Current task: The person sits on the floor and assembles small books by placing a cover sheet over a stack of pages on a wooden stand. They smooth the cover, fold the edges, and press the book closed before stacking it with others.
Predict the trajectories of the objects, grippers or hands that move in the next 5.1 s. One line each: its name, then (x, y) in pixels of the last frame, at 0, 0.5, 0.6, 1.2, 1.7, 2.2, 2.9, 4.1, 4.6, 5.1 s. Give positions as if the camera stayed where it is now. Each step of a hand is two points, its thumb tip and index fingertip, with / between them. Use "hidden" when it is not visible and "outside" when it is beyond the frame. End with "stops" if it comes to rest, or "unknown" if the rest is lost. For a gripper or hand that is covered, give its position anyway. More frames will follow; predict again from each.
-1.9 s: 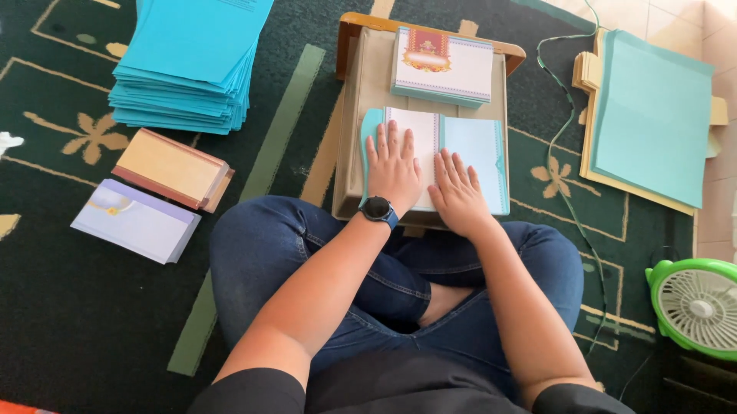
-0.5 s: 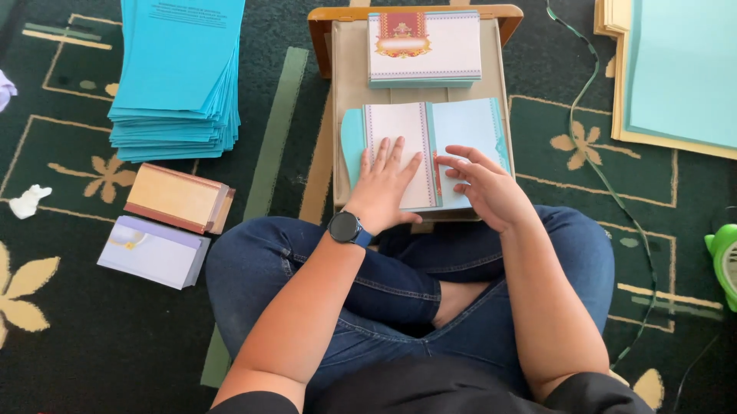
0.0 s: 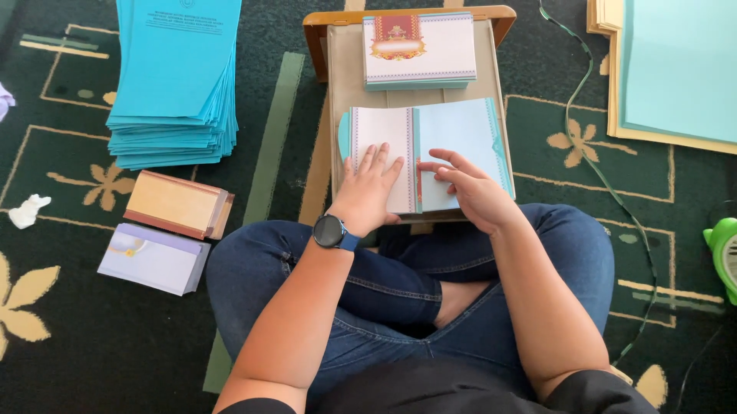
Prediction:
teal and white invitation card with red crest: (385, 159) (406, 138) (432, 140) (418, 131) (428, 42) (421, 43) stops
teal and white invitation card with red crest: hidden (421, 173) (421, 173) (421, 173) (421, 173) (419, 156) (424, 148) (397, 160) stops
left hand: (397, 223)/(402, 161) (393, 162)/(407, 160) (386, 148)/(402, 147) (366, 137)/(337, 96) (428, 175)/(426, 154) (442, 194)/(440, 161) (432, 149)/(436, 155) (417, 164)/(411, 134) (416, 176)/(404, 145) (400, 163)/(396, 135)
right hand: (439, 170)/(428, 151) (472, 152)/(467, 133) (470, 149)/(488, 117) (478, 118)/(493, 92) (473, 24)/(476, 8) (502, 160)/(517, 150) (446, 197)/(428, 170) (439, 177)/(424, 153) (419, 177)/(424, 143) (412, 142)/(417, 112)

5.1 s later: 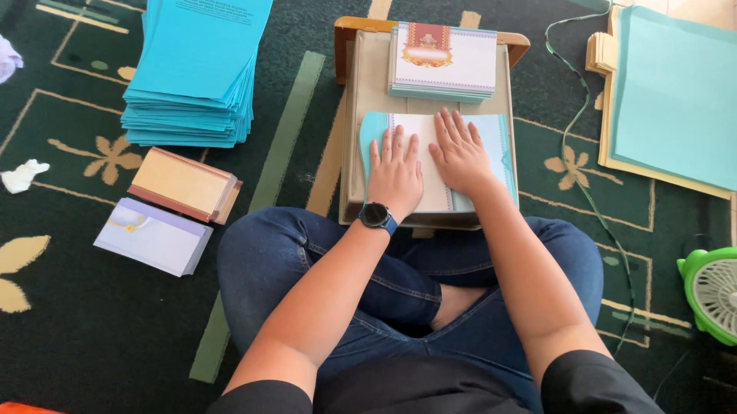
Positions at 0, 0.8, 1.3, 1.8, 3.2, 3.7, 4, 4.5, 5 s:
teal and white invitation card with red crest: (415, 161) (423, 154) (430, 143) (437, 106) (406, 169) (409, 172) (413, 169) (422, 166) (414, 165)
left hand: (418, 163)/(416, 137) (429, 154)/(413, 129) (418, 149)/(418, 110) (399, 130)/(393, 125) (423, 168)/(418, 136) (420, 168)/(416, 137) (416, 163)/(421, 150) (428, 172)/(444, 173) (423, 162)/(436, 150)
right hand: (430, 145)/(436, 118) (475, 161)/(465, 147) (445, 178)/(452, 181) (481, 155)/(490, 130) (459, 199)/(436, 171) (443, 175)/(425, 148) (461, 200)/(447, 177) (479, 177)/(469, 167) (475, 186)/(446, 192)

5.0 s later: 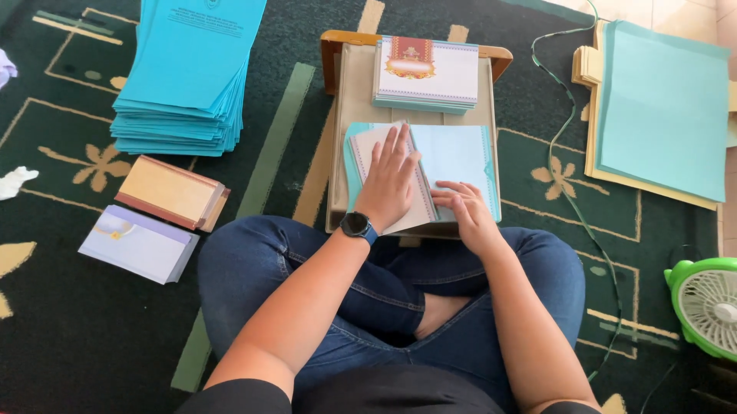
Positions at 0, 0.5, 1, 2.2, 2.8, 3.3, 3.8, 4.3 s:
teal and white invitation card with red crest: (394, 176) (391, 180) (390, 180) (457, 159) (458, 103) (429, 66) stops
left hand: (405, 172)/(418, 161) (399, 173)/(391, 144) (389, 170)/(371, 141) (396, 177)/(410, 174) (388, 164)/(375, 123) (437, 201)/(437, 175) (439, 207)/(433, 171) (404, 136)/(413, 139)
right hand: (456, 196)/(428, 202) (407, 169)/(401, 143) (410, 189)/(407, 159) (466, 177)/(465, 151) (488, 126)/(491, 121) (476, 80)/(511, 54) (484, 192)/(498, 184) (437, 202)/(426, 184)

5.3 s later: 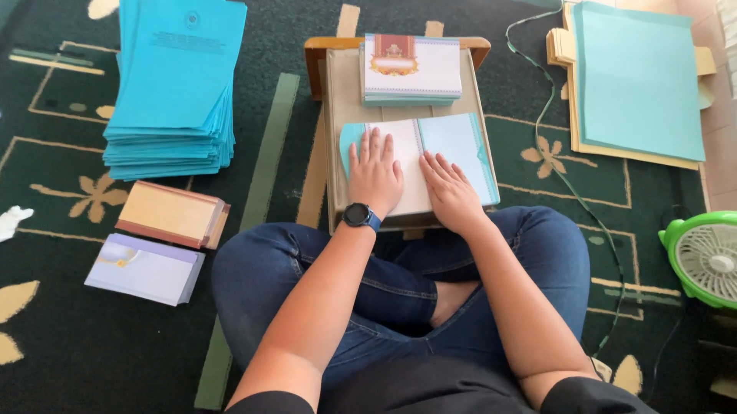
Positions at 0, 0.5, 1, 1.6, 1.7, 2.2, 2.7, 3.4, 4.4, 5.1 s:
teal and white invitation card with red crest: (391, 169) (395, 169) (394, 167) (398, 162) (390, 165) (422, 119) (404, 168) (397, 176) (408, 170) (397, 167)
left hand: (398, 163)/(390, 137) (403, 164)/(392, 136) (410, 179)/(409, 141) (420, 199)/(427, 153) (410, 203)/(417, 153) (389, 102)/(379, 100) (412, 150)/(412, 126) (405, 161)/(398, 132) (417, 164)/(429, 165) (402, 144)/(411, 121)
right hand: (428, 188)/(419, 160) (419, 151)/(407, 129) (445, 182)/(453, 141) (473, 156)/(454, 139) (473, 159)/(455, 138) (491, 138)/(465, 131) (435, 163)/(431, 154) (423, 164)/(404, 137) (459, 143)/(451, 153) (425, 172)/(420, 157)

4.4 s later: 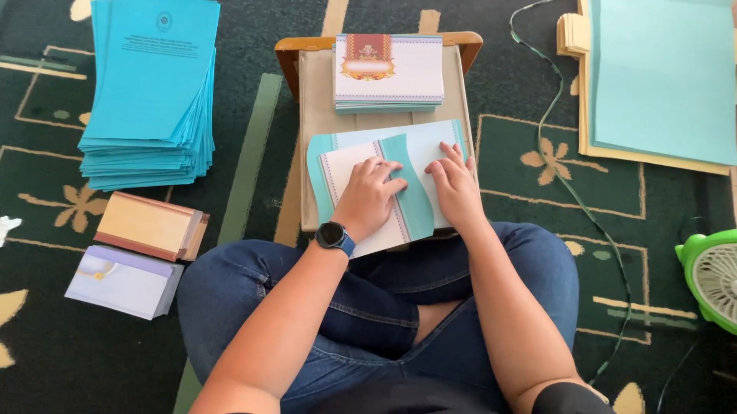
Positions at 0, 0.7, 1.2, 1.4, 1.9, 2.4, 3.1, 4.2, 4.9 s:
teal and white invitation card with red crest: (375, 195) (365, 193) (371, 191) (371, 190) (369, 191) (372, 187) (403, 90) (395, 63) (395, 63)
teal and white invitation card with red crest: hidden hidden hidden hidden hidden hidden (372, 191) (388, 178) (358, 181)
left hand: (388, 187)/(402, 188) (369, 167)/(376, 145) (370, 173)/(359, 143) (367, 172)/(351, 144) (367, 175)/(348, 144) (376, 248)/(368, 192) (319, 139)/(308, 116) (408, 200)/(400, 166) (363, 160)/(334, 114)
right hand: (433, 165)/(426, 173) (392, 199)/(389, 181) (379, 175)/(370, 147) (395, 205)/(383, 175) (374, 171)/(364, 144) (415, 199)/(402, 177) (448, 97)/(452, 76) (446, 181)/(470, 165) (406, 214)/(397, 186)

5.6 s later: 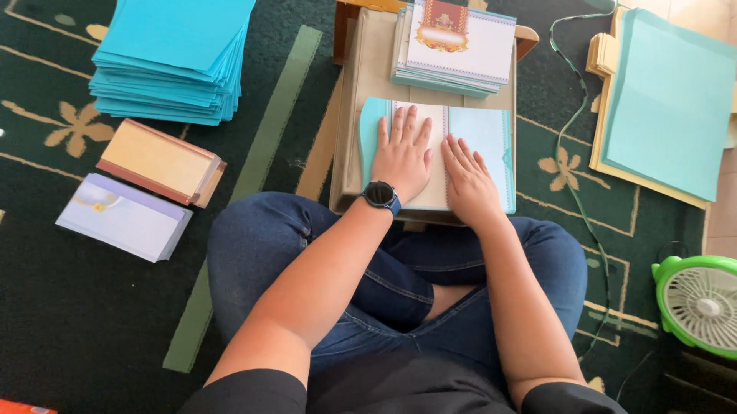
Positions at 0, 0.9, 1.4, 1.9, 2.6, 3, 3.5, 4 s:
teal and white invitation card with red crest: (411, 154) (413, 156) (416, 152) (464, 130) (416, 152) (413, 154) (415, 156) (429, 154)
left hand: (431, 150)/(430, 120) (420, 146)/(423, 116) (416, 144)/(437, 107) (424, 116)/(416, 116) (440, 143)/(435, 105) (422, 153)/(428, 125) (419, 143)/(420, 150) (428, 158)/(446, 164)
right hand: (453, 176)/(442, 145) (428, 205)/(449, 169) (439, 196)/(439, 182) (476, 167)/(498, 148) (439, 191)/(436, 165) (433, 138)/(431, 109) (444, 205)/(440, 178) (488, 157)/(472, 157)

